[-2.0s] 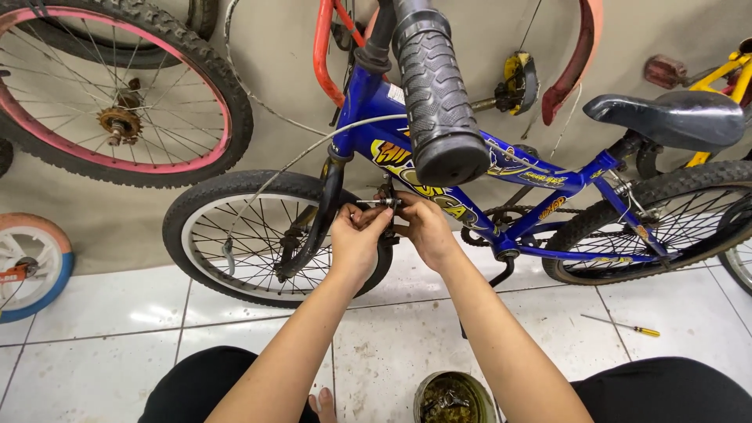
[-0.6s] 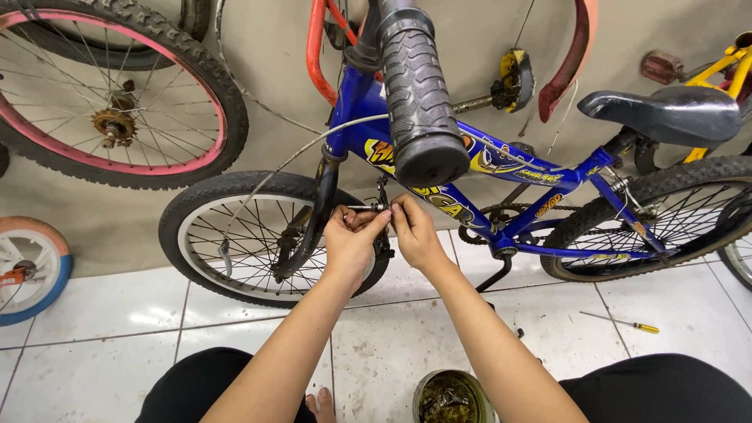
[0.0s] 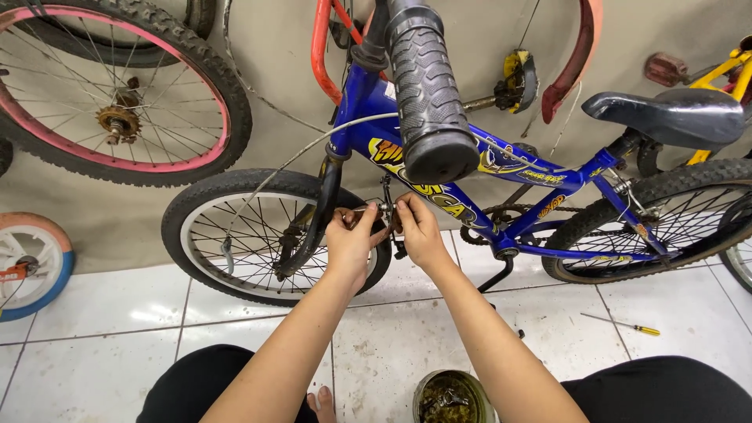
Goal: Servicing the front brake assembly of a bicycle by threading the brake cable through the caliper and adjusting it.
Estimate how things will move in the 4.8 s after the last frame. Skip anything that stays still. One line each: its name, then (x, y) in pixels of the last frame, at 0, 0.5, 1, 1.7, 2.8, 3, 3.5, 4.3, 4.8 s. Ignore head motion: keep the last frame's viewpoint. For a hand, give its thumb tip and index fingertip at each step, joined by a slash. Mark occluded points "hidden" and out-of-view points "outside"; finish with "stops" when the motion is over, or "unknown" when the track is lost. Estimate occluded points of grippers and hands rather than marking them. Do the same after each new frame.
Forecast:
black metal brake caliper: (390, 213) (391, 214) (392, 215) (395, 213) (396, 204) (384, 206) (381, 197) (373, 191) hidden
left hand: (373, 201)/(353, 217) (384, 206)/(353, 220) (385, 206)/(355, 220) (383, 211)/(357, 227) (310, 205)/(290, 200) (310, 208)/(293, 203) (312, 213)/(295, 209) (309, 184)/(316, 188) (319, 169)/(321, 168)
right hand: (402, 201)/(394, 215) (405, 198)/(400, 216) (403, 200)/(395, 216) (406, 199)/(401, 205) (412, 199)/(408, 208) (402, 202)/(393, 212) (398, 192)/(385, 199) (389, 180)/(378, 189) (395, 180)/(375, 197)

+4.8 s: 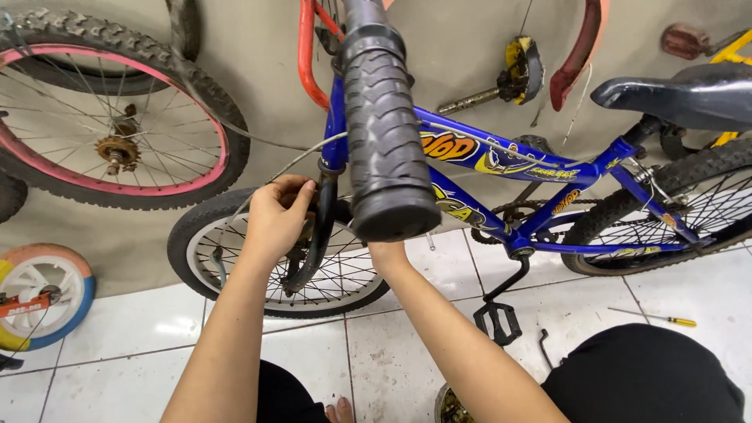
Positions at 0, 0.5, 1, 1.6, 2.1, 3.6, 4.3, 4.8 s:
right hand: (395, 190)/(375, 210) (398, 193)/(383, 203) (388, 189)/(378, 194) (381, 180)/(376, 182) (381, 184)/(373, 186) (378, 197)/(368, 202) stops

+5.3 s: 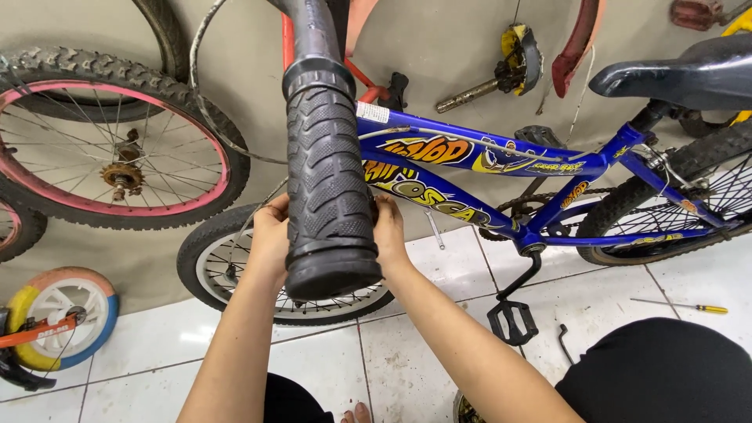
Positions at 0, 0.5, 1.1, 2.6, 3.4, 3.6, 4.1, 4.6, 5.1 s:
left hand: (320, 194)/(322, 195) (297, 196)/(299, 194) (302, 189)/(303, 190) (312, 193)/(315, 195) (305, 198)/(308, 201) stops

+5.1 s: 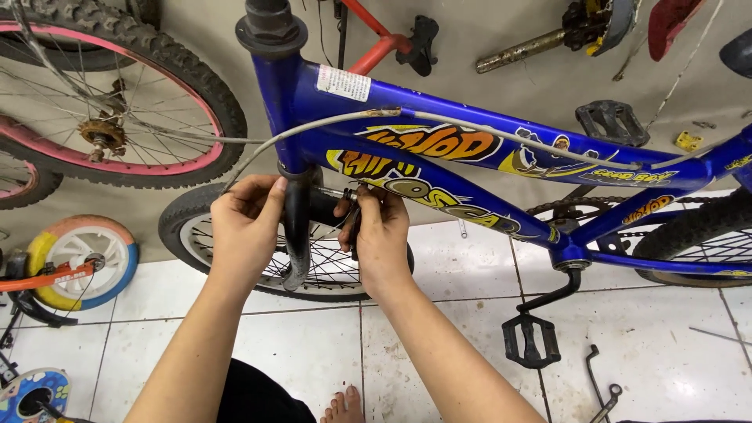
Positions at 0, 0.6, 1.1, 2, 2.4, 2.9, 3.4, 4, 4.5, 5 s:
black metal brake caliper: (353, 204) (335, 205) (327, 207) (314, 210) (317, 222) (325, 205) (326, 199) (319, 214) (326, 206) (321, 205)
left hand: (284, 183)/(290, 184) (279, 182)/(289, 183) (285, 181)/(294, 184) (270, 181)/(285, 186) (271, 179)/(285, 186) (272, 180)/(284, 185) (267, 182)/(280, 188) (270, 179)/(284, 182) (261, 185)/(278, 189) (268, 180)/(283, 188)
right hand: (360, 190)/(357, 202) (343, 178)/(339, 191) (346, 189)/(332, 186) (319, 194)/(315, 197) (308, 273)/(328, 249) (347, 242)/(348, 224) (330, 213)/(332, 195) (330, 207)/(326, 196) (332, 195)/(331, 190) (332, 193)/(330, 186)

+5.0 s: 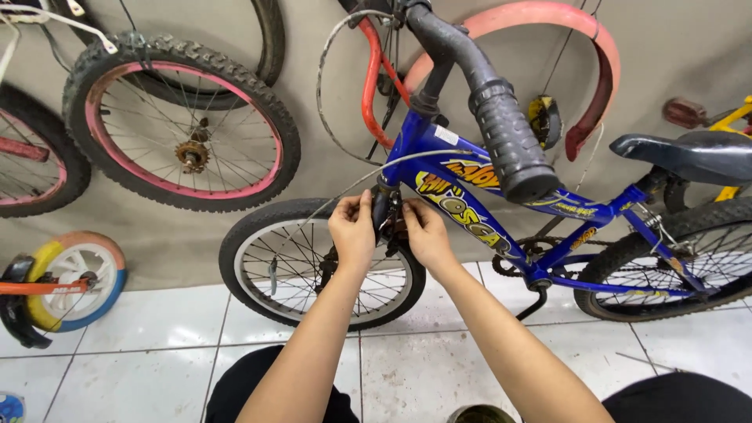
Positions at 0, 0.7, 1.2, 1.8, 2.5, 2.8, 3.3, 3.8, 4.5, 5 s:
left hand: (366, 193)/(370, 200) (368, 189)/(370, 199) (351, 190)/(354, 190) (365, 197)/(363, 189) (372, 198)/(366, 188) (372, 195)/(367, 190) (367, 195)/(356, 189) (369, 196)/(358, 189) (365, 191)/(365, 191) (352, 188)/(362, 207)
right hand: (406, 206)/(399, 204) (406, 211)/(398, 205) (406, 212)/(396, 207) (402, 212)/(396, 207) (404, 212)/(397, 207) (405, 210)/(396, 205) (405, 209)/(396, 206) (405, 209)/(396, 207) (405, 206)/(396, 206) (421, 208)/(414, 211)

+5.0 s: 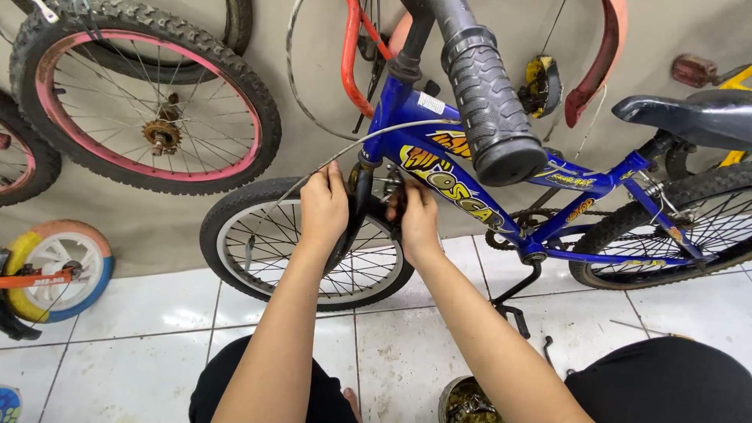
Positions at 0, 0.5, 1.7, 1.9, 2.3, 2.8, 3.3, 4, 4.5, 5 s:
black metal brake caliper: (395, 192) (428, 218) (526, 306) (522, 316) (524, 304) (500, 285) (497, 290) (510, 292) (507, 291) (517, 290)
left hand: (332, 165)/(344, 185) (342, 174)/(350, 188) (500, 311)/(473, 322) (512, 319)/(471, 305) (511, 311)/(470, 319) (481, 296)/(447, 310) (475, 295)/(444, 309) (497, 297)/(460, 306) (482, 297)/(461, 306) (497, 297)/(464, 313)
right hand: (408, 185)/(401, 187) (440, 211)/(438, 220) (542, 287)/(542, 299) (543, 302)/(542, 313) (536, 278)/(521, 289) (534, 282)/(530, 275) (544, 296)/(544, 292) (534, 295)/(509, 277) (536, 289)/(508, 278) (531, 271)/(516, 273)

